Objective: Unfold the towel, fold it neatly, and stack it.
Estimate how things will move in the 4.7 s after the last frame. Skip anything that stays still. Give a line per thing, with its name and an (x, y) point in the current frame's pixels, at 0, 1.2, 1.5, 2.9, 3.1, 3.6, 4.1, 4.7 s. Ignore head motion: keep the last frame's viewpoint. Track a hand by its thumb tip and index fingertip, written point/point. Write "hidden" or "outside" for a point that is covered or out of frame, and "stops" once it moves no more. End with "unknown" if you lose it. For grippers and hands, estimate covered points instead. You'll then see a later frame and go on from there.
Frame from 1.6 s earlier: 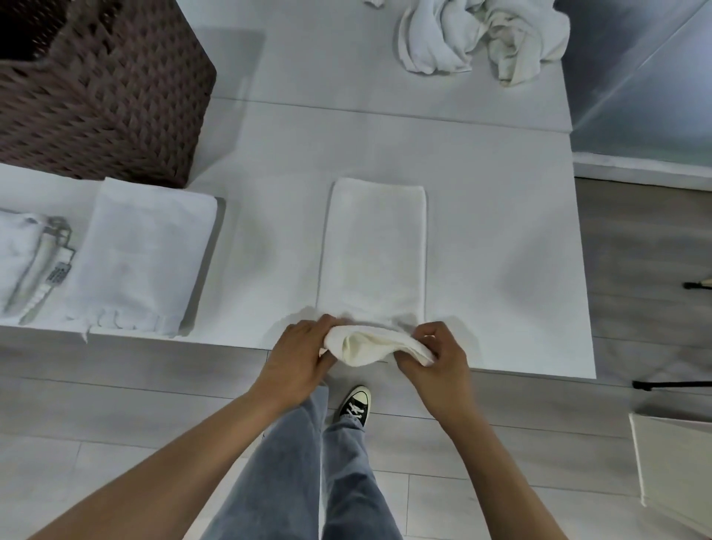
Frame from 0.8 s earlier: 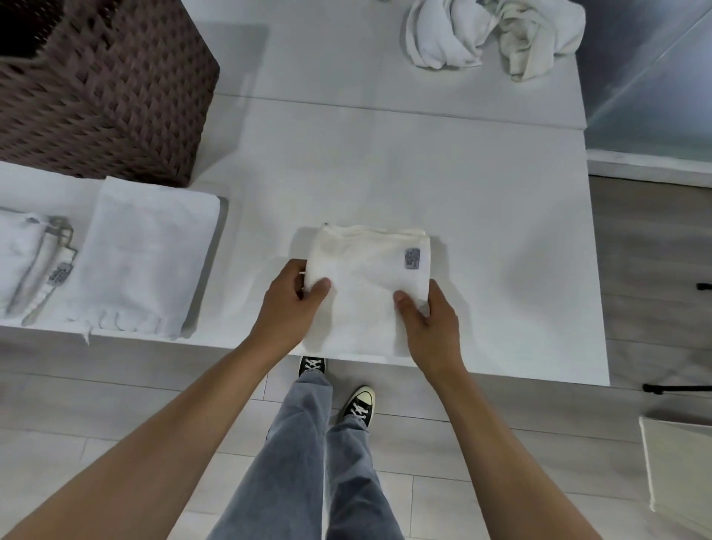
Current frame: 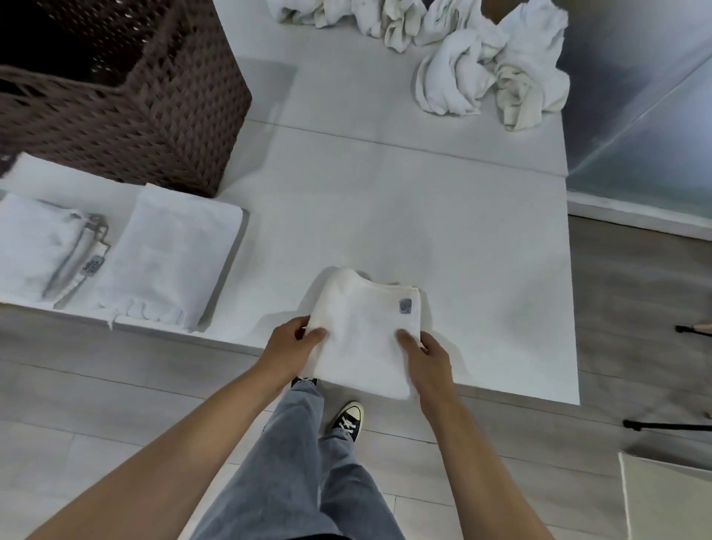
cream towel with label: (365, 334) (9, 332) outside outside outside outside outside hidden
left hand: (323, 328)/(320, 320) outside outside outside outside outside (92, 258)/(108, 238) (264, 182)/(280, 167)
right hand: (400, 333)/(398, 336) (4, 293)/(27, 284) outside outside outside outside (169, 282)/(192, 248) (328, 214)/(348, 189)

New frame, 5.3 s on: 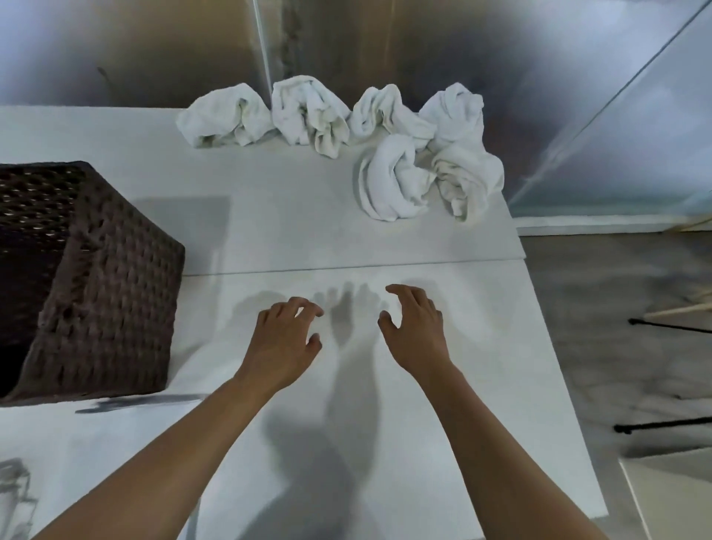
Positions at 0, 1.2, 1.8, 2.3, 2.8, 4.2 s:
white towel: (393, 180) (373, 288) (390, 283) (371, 317) (376, 309) (371, 353)
left hand: (313, 335)/(319, 312) (335, 343)/(324, 323) (343, 282)/(342, 294) (226, 225)/(236, 238) (290, 306)/(240, 251) (364, 362)/(378, 356)
right hand: (385, 315)/(388, 291) (367, 342)/(359, 341) (443, 299)/(433, 287) (487, 259)/(492, 244) (455, 309)/(477, 267) (448, 327)/(467, 298)

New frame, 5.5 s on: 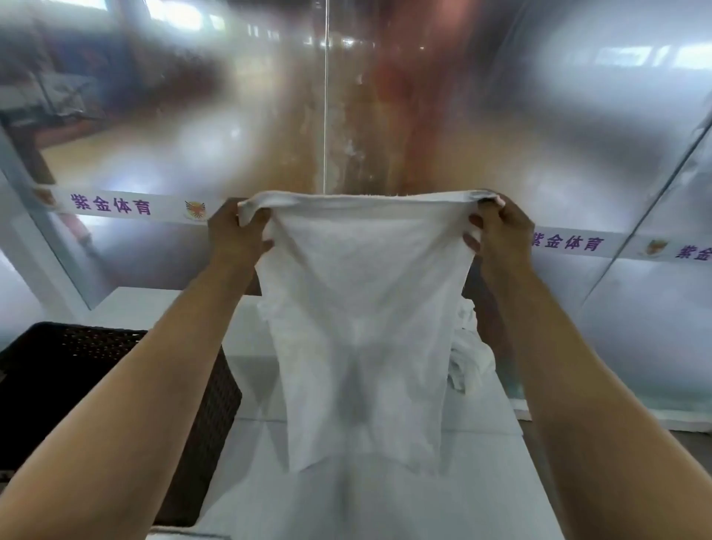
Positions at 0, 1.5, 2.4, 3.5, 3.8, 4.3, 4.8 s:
white towel: (362, 323) outside (341, 505) outside outside outside outside
left hand: (269, 211)/(260, 209) outside (259, 432)/(257, 427) outside outside outside outside
right hand: (482, 201)/(471, 198) outside (419, 429)/(417, 433) outside outside outside outside

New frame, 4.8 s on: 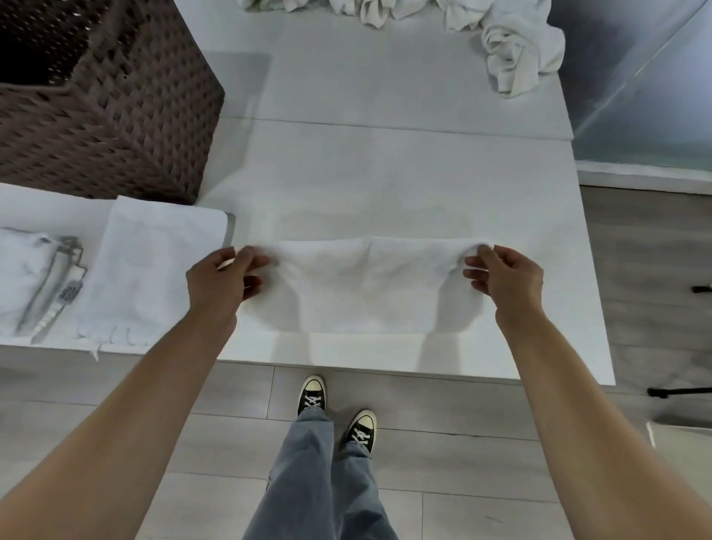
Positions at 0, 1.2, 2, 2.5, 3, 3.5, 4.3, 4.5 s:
white towel: (367, 284) (361, 277) (367, 288) (361, 284) (365, 300) (353, 382) (137, 335) (97, 325)
left hand: (251, 247)/(246, 250) (349, 301)/(343, 271) (326, 350)/(327, 331) (314, 257)/(314, 257) (326, 299)/(316, 291) (301, 363)/(303, 363) (28, 340)/(39, 331) outside/(6, 309)
right hand: (483, 249)/(481, 252) (379, 354)/(393, 334) (396, 352)/(400, 352) (402, 272)/(401, 280) (397, 290)/(415, 288) (376, 367)/(381, 377) (144, 302)/(156, 289) (107, 294)/(116, 281)

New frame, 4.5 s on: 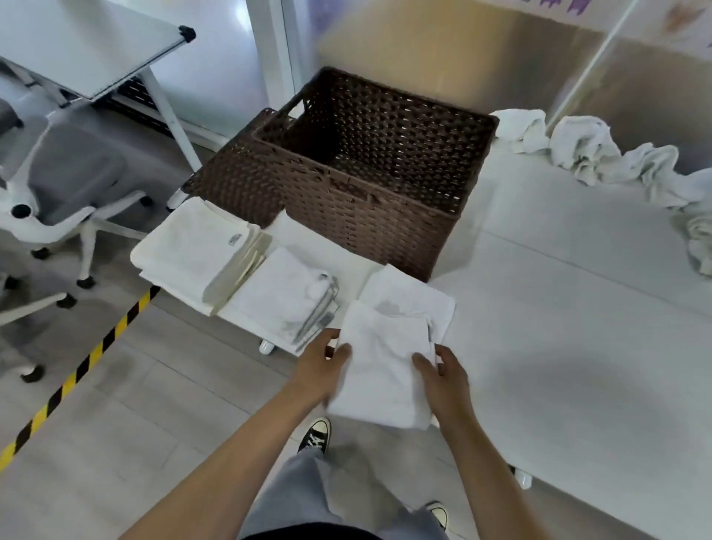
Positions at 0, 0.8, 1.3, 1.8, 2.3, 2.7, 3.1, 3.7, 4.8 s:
white towel: (382, 367) (396, 328) (390, 318) stops
off-white towel: (701, 243) (701, 243) (701, 243) (701, 243) (701, 243) (701, 243) (701, 243) (701, 243) (655, 317)
left hand: (347, 344)/(349, 339) (358, 339)/(364, 298) (374, 330)/(386, 308) (500, 350)/(516, 322) (642, 406)/(650, 380) (660, 355)/(665, 335) (661, 320)/(664, 305) (625, 325)/(620, 281) (662, 327)/(648, 322)
right hand: (418, 355)/(423, 346) (416, 338)/(445, 308) (427, 343)/(449, 318) (560, 372)/(590, 344) outside outside outside outside (689, 327)/(702, 309)

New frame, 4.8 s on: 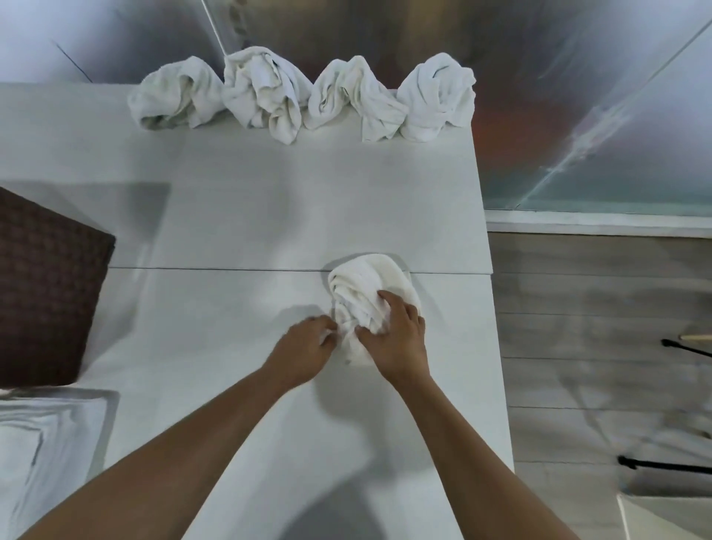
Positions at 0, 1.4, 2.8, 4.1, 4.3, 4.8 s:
off-white towel: (370, 298) (237, 456) (219, 525) (15, 184) (142, 385) outside
left hand: (338, 336)/(336, 326) (33, 369)/(46, 343) outside outside outside outside
right hand: (361, 327)/(381, 292) (375, 450)/(386, 429) (360, 501)/(357, 490) (422, 207)/(376, 201) (352, 422)/(327, 427) (323, 537)/outside

